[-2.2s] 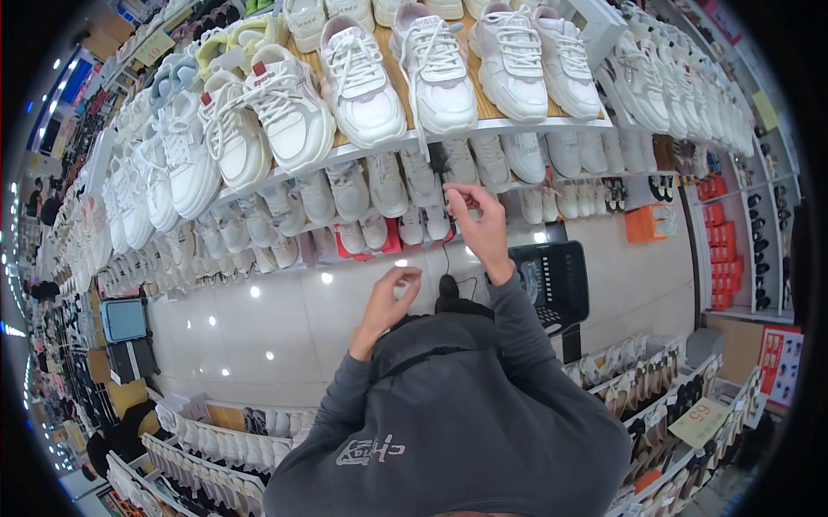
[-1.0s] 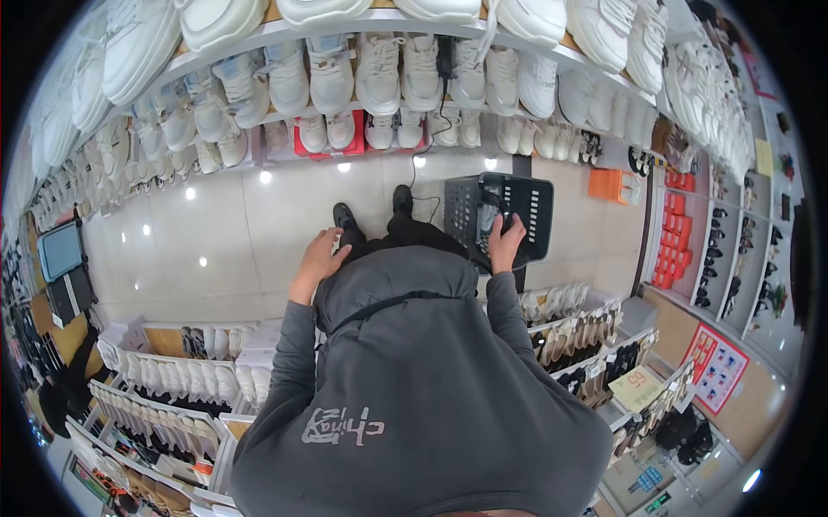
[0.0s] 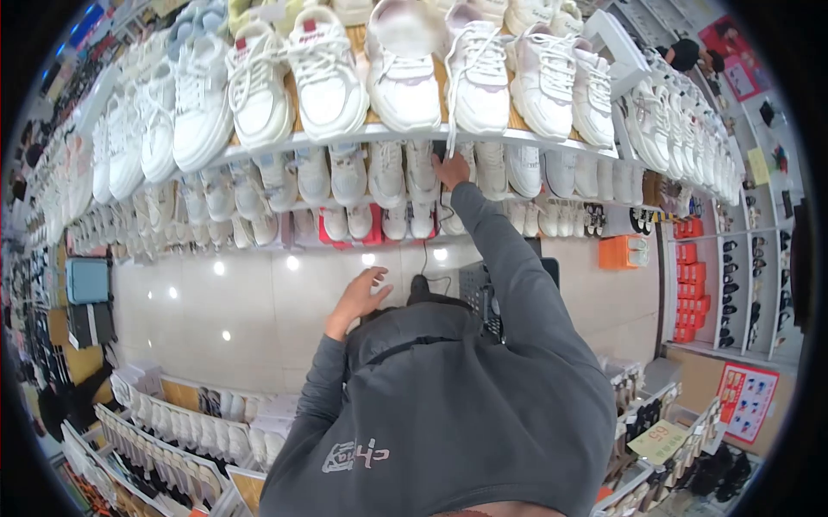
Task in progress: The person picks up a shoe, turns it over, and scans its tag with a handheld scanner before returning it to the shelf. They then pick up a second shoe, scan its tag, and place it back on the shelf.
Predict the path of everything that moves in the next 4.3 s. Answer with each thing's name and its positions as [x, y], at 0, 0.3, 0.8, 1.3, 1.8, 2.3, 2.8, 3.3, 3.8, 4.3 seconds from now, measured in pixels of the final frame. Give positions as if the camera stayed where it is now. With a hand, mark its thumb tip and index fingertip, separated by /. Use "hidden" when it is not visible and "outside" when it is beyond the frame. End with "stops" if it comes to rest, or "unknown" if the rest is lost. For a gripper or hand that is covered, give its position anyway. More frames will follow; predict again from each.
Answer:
black handheld barcode scanner: [440, 151] [442, 150] [453, 176] [395, 241] [369, 276] [335, 293] [257, 328] [221, 345] [200, 300] [183, 263]
black plastic shopping basket: [505, 297] [505, 297] [505, 297] [505, 297] [515, 296] [506, 295] [474, 296] [452, 298] [438, 301] [420, 301]
left hand: [391, 289]/[385, 271] [434, 210]/[427, 197] [466, 194]/[459, 191] [415, 250]/[413, 245] [384, 266]/[387, 277] [349, 284]/[352, 294] [265, 323]/[269, 331] [226, 338]/[232, 347] [206, 292]/[209, 299] [189, 256]/[190, 265]
right hand: [432, 158]/[448, 151] [435, 156]/[450, 150] [458, 211]/[466, 196] [511, 282]/[526, 275] [491, 304]/[492, 316] [486, 301]/[486, 313] [453, 295]/[448, 315] [411, 295]/[408, 318] [404, 287]/[402, 310] [389, 286]/[385, 310]

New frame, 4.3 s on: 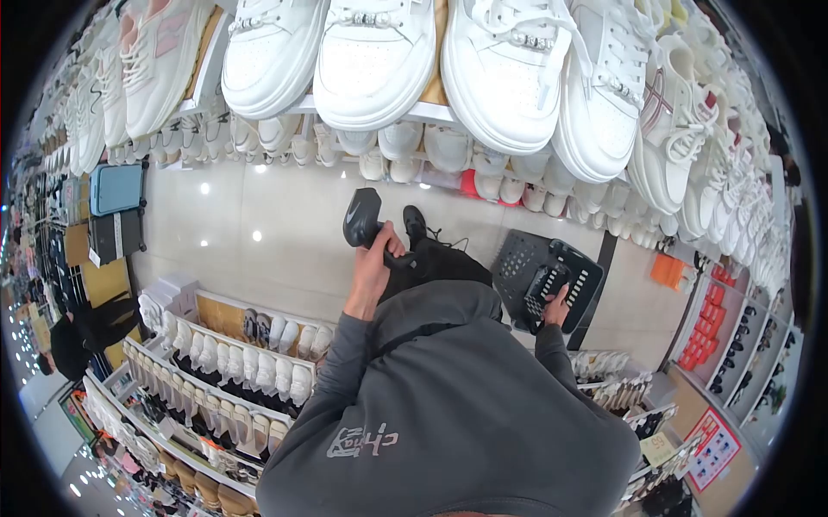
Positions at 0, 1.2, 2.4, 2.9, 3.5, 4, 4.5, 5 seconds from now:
black handheld barcode scanner: [367, 226] [303, 215] [339, 225] [379, 214] [410, 206] [442, 189] [475, 130] [477, 108]
black plastic shopping basket: [546, 282] [506, 280] [515, 283] stops
left hand: [389, 223]/[389, 236] [313, 227]/[313, 234] [346, 248]/[369, 249] [392, 241]/[407, 232] [408, 249]/[412, 226] [409, 256]/[421, 247] [401, 261]/[412, 250] [398, 260]/[411, 251]
right hand: [566, 284]/[546, 300] [500, 278]/[495, 286] [343, 279]/[358, 255] [377, 266]/[396, 242] [411, 245]/[424, 232] [437, 227]/[450, 217] [462, 159]/[472, 158] [470, 112]/[486, 114]

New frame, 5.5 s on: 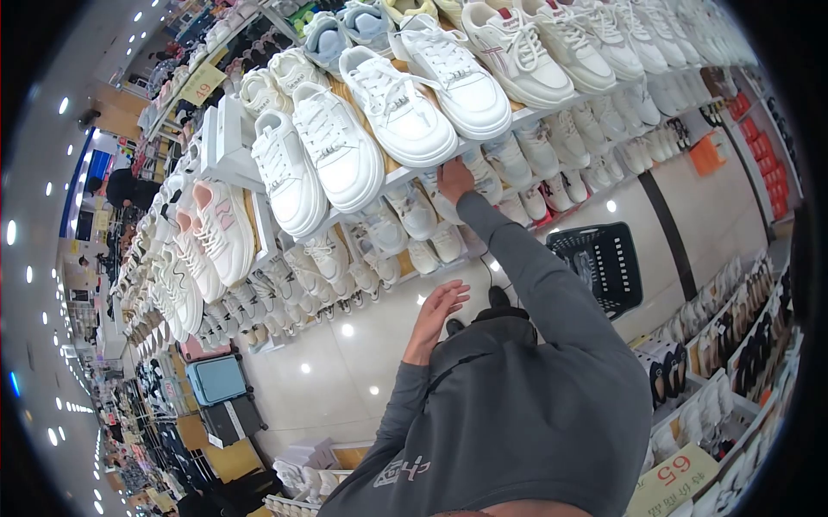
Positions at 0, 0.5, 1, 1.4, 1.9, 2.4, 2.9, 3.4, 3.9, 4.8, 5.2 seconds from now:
white sneaker with light blue trim: [411, 211] [411, 211] [411, 211] [411, 211] [411, 211] [415, 213] [414, 213] [424, 224] [427, 266] [417, 291] [414, 295]
left hand: [454, 292]/[461, 283] [454, 294]/[462, 285] [454, 294]/[462, 286] [431, 278]/[438, 270] [400, 192]/[394, 188] [393, 189]/[389, 185] [393, 195]/[390, 190] [400, 204]/[388, 198] [417, 274]/[406, 262] [407, 307]/[398, 282] [405, 311]/[398, 285]
right hand: [437, 168]/[449, 160] [445, 177]/[455, 161] [447, 173]/[456, 157] [449, 181]/[459, 162] [437, 220]/[448, 202] [423, 223]/[428, 231] [420, 218]/[420, 220] [429, 237]/[425, 233] [451, 297]/[444, 286] [441, 311]/[433, 300] [436, 318]/[430, 301]

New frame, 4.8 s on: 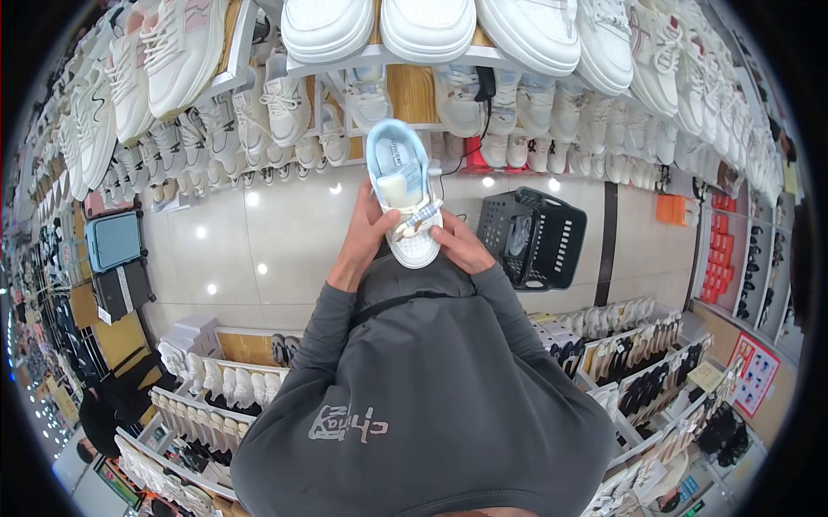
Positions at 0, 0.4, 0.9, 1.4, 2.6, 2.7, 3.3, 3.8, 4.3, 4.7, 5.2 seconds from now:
white sneaker with light blue trim: [405, 193] [402, 196] [406, 200] [410, 196] [411, 186] [412, 186] [414, 192] [416, 195] [417, 194] [418, 191] [419, 183]
left hand: [397, 209]/[385, 173] [395, 215]/[385, 176] [399, 220]/[385, 178] [402, 212]/[361, 163] [397, 177]/[394, 186] [395, 177]/[394, 185] [376, 163]/[392, 178] [380, 167]/[394, 184] [380, 171]/[395, 181] [383, 176]/[393, 175] [364, 181]/[368, 163]
right hand: [430, 227]/[416, 209] [423, 234]/[414, 209] [425, 241]/[418, 212] [425, 239]/[428, 206] [426, 248]/[446, 207] [427, 249]/[446, 205] [456, 225]/[442, 206] [459, 223]/[440, 211] [460, 221]/[441, 207] [461, 219]/[441, 206] [467, 210]/[442, 202]

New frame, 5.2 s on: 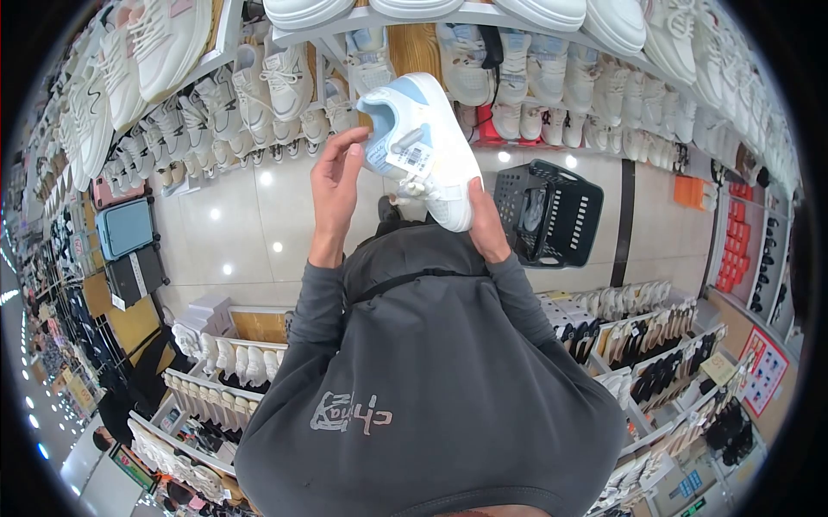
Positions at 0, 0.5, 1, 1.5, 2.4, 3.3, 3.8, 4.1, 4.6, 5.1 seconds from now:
white sneaker with light blue trim: [422, 150] [419, 146] [424, 154] [425, 179] [438, 180] stops
left hand: [360, 147]/[365, 129] [353, 143]/[383, 132] [395, 172]/[387, 140] [382, 193]/[377, 171] [399, 183]/[388, 164] [405, 196]/[391, 184] [398, 181]/[391, 179] [394, 176]/[391, 173] stops
right hand: [473, 178]/[448, 171] [477, 173]/[446, 168] [486, 170]/[449, 159] [487, 172]/[432, 182] [507, 211]/[482, 154] [506, 158]/[473, 150] [505, 151]/[471, 145] stops

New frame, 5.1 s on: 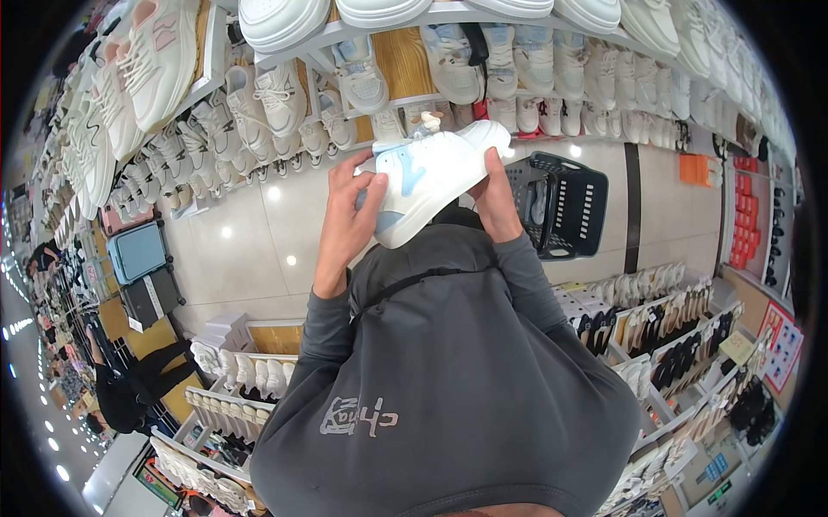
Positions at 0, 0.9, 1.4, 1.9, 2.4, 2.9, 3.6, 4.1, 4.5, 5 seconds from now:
white sneaker with light blue trim: [431, 178] [429, 178] [433, 170] [441, 160] [436, 154] [407, 161] [398, 193] [411, 175] [421, 164] [424, 159]
left hand: [385, 180]/[385, 179] [384, 179]/[385, 179] [377, 170]/[363, 154] [380, 177]/[375, 159] [382, 176]/[372, 152] [341, 169]/[341, 129] [319, 146]/[369, 116] [356, 128]/[382, 114] [375, 142]/[366, 121] [400, 152]/[388, 142]
right hand: [492, 147]/[461, 145] [490, 149]/[460, 147] [492, 156]/[473, 142] [509, 161]/[486, 141] [532, 159]/[489, 133] [493, 163]/[446, 158] [454, 196]/[410, 207] [453, 193]/[419, 196] [456, 188]/[431, 186] [450, 189]/[430, 184]

